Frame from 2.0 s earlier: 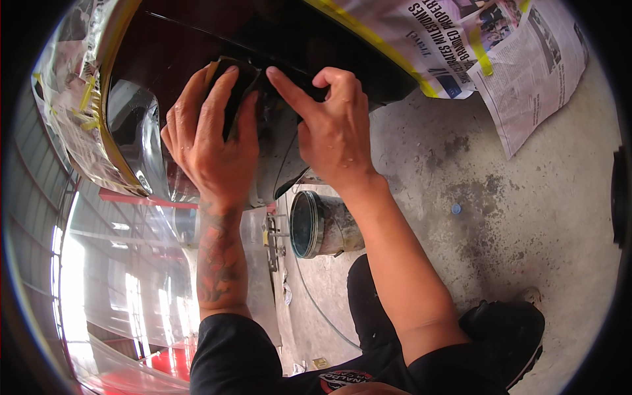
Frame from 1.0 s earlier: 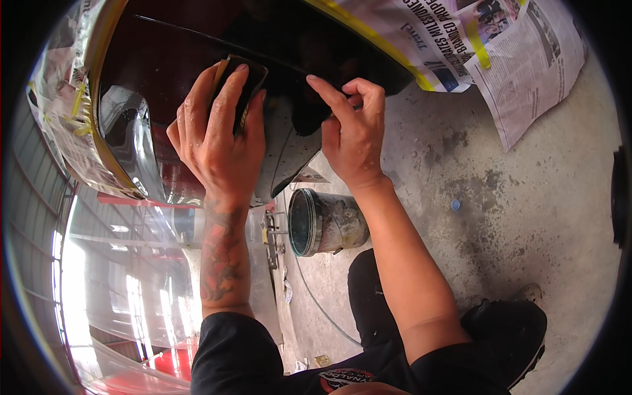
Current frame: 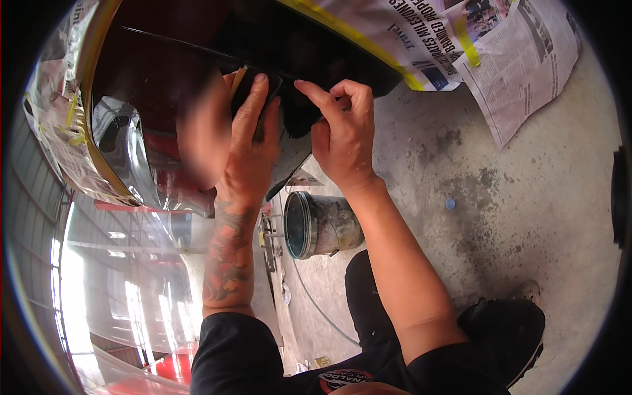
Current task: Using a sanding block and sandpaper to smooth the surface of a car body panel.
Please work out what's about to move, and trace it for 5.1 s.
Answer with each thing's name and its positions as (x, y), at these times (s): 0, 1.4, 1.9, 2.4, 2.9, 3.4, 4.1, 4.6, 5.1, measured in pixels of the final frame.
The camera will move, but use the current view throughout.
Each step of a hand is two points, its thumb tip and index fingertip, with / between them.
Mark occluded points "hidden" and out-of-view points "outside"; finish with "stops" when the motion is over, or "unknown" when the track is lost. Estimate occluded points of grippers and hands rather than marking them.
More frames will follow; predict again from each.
black sanding block wrapped in sandpaper: (254, 99) (202, 83) (180, 76) (186, 80) (195, 82) (171, 81) (191, 80) (254, 142) (375, 213)
left hand: (264, 97)/(258, 71) (220, 81)/(209, 55) (199, 75)/(189, 47) (192, 75)/(182, 47) (210, 80)/(197, 50) (198, 78)/(184, 51) (209, 79)/(197, 50) (270, 148)/(261, 121) (381, 221)/(377, 204)
right hand: (322, 119)/(298, 82) (325, 118)/(299, 82) (324, 117)/(299, 83) (324, 116)/(298, 83) (324, 116)/(299, 83) (324, 115)/(298, 83) (323, 115)/(298, 83) (302, 102)/(278, 66) (227, 73)/(187, 35)

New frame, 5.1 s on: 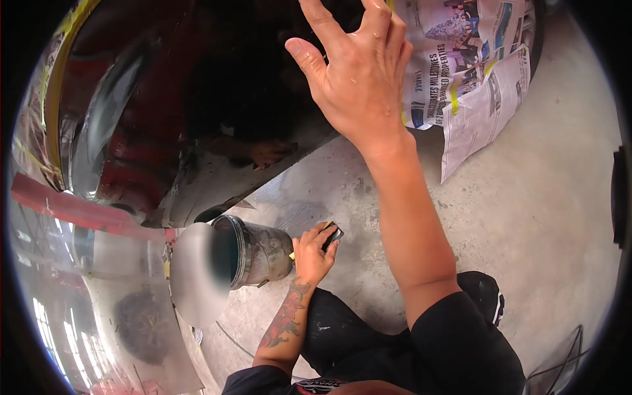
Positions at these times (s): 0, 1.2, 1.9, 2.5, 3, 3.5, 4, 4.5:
black sanding block wrapped in sandpaper: (329, 235) (343, 233) (313, 101) (306, 83) (308, 81) (313, 84) (314, 87) (303, 73)
left hand: (335, 242)/(331, 226) (349, 238)/(346, 222) (319, 111)/(329, 85) (312, 87)/(330, 65) (310, 82)/(333, 60) (312, 84)/(337, 63) (314, 88)/(335, 66) (310, 82)/(330, 58)
right hand: (299, 45)/outside (324, 110)/(336, 73) (346, 100)/(349, 78) (346, 95)/(348, 78) (344, 98)/(347, 78) (343, 102)/(347, 78) (343, 107)/(347, 79) (341, 107)/(346, 79)

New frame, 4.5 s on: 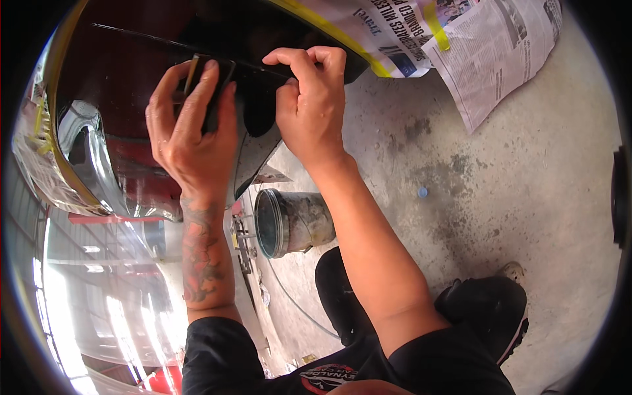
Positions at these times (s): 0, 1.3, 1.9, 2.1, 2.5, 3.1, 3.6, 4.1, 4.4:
black sanding block wrapped in sandpaper: (207, 87) (225, 88) (223, 100) (213, 85) (230, 91) stops
left hand: (227, 85)/(221, 61) (232, 87)/(227, 61) (236, 96)/(233, 75) (232, 83)/(227, 60) (240, 88)/(239, 65) (240, 91)/(243, 68) (240, 91)/(242, 68) (238, 89)/(239, 66) (238, 88)/(236, 65)

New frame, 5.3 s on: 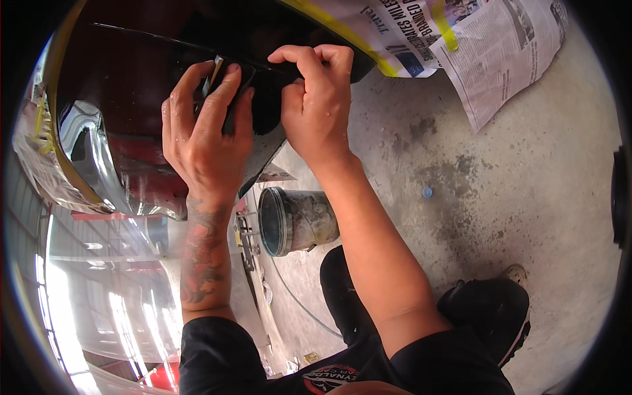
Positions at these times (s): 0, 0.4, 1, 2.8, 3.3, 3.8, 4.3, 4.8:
black sanding block wrapped in sandpaper: (227, 89) (216, 90) (223, 87) (319, 217) (329, 215) (326, 219) (246, 145) (227, 90)
left hand: (234, 86)/(230, 61) (230, 85)/(224, 61) (230, 85)/(226, 59) (328, 223)/(326, 210) (334, 220)/(330, 207) (334, 220)/(329, 208) (266, 149)/(247, 127) (244, 85)/(234, 66)

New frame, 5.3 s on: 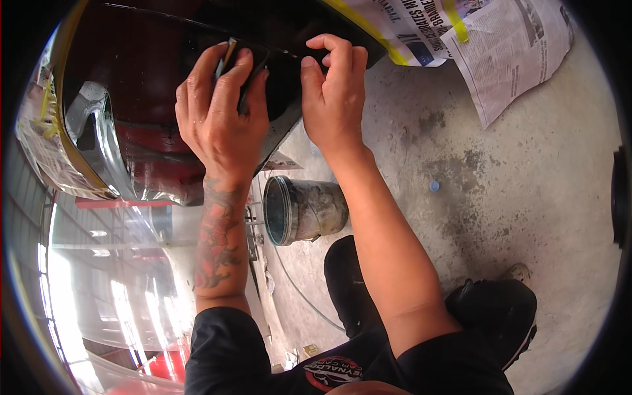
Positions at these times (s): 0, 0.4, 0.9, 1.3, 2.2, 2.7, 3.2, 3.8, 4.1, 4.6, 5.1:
black sanding block wrapped in sandpaper: (240, 71) (232, 70) (248, 71) (216, 65) (215, 66) (251, 72) (236, 68) (233, 67) (229, 65) (211, 66) (234, 75)
left hand: (254, 70)/(247, 50) (247, 67)/(240, 46) (254, 70)/(248, 48) (240, 60)/(230, 40) (237, 61)/(225, 42) (258, 69)/(254, 50) (255, 69)/(249, 47) (249, 65)/(241, 43) (246, 63)/(240, 41) (235, 63)/(224, 43) (247, 74)/(238, 52)

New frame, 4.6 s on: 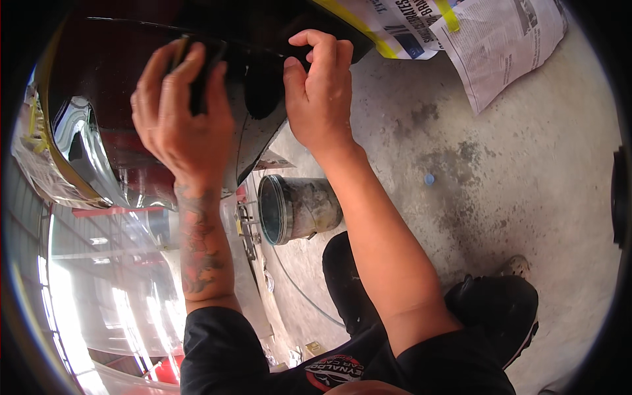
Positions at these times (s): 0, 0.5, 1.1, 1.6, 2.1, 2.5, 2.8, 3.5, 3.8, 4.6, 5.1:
black sanding block wrapped in sandpaper: (196, 69) (220, 77) (214, 73) (195, 69) (244, 92) (342, 193) (353, 196) (355, 194) (359, 193) stops
left hand: (220, 64)/(208, 44) (234, 75)/(223, 53) (233, 67)/(222, 48) (222, 63)/(211, 44) (262, 105)/(260, 82) (344, 200)/(343, 186) (357, 200)/(353, 188) (361, 198)/(356, 186) stops
right hand: (293, 59)/(299, 37) (293, 60)/(300, 39) (292, 60)/(300, 38) (291, 61)/(300, 37) (296, 62)/(302, 37) (256, 82)/(233, 52) (245, 68)/(214, 38) (180, 55)/(147, 23) (169, 54)/(130, 17) (205, 52)/(164, 32) unknown

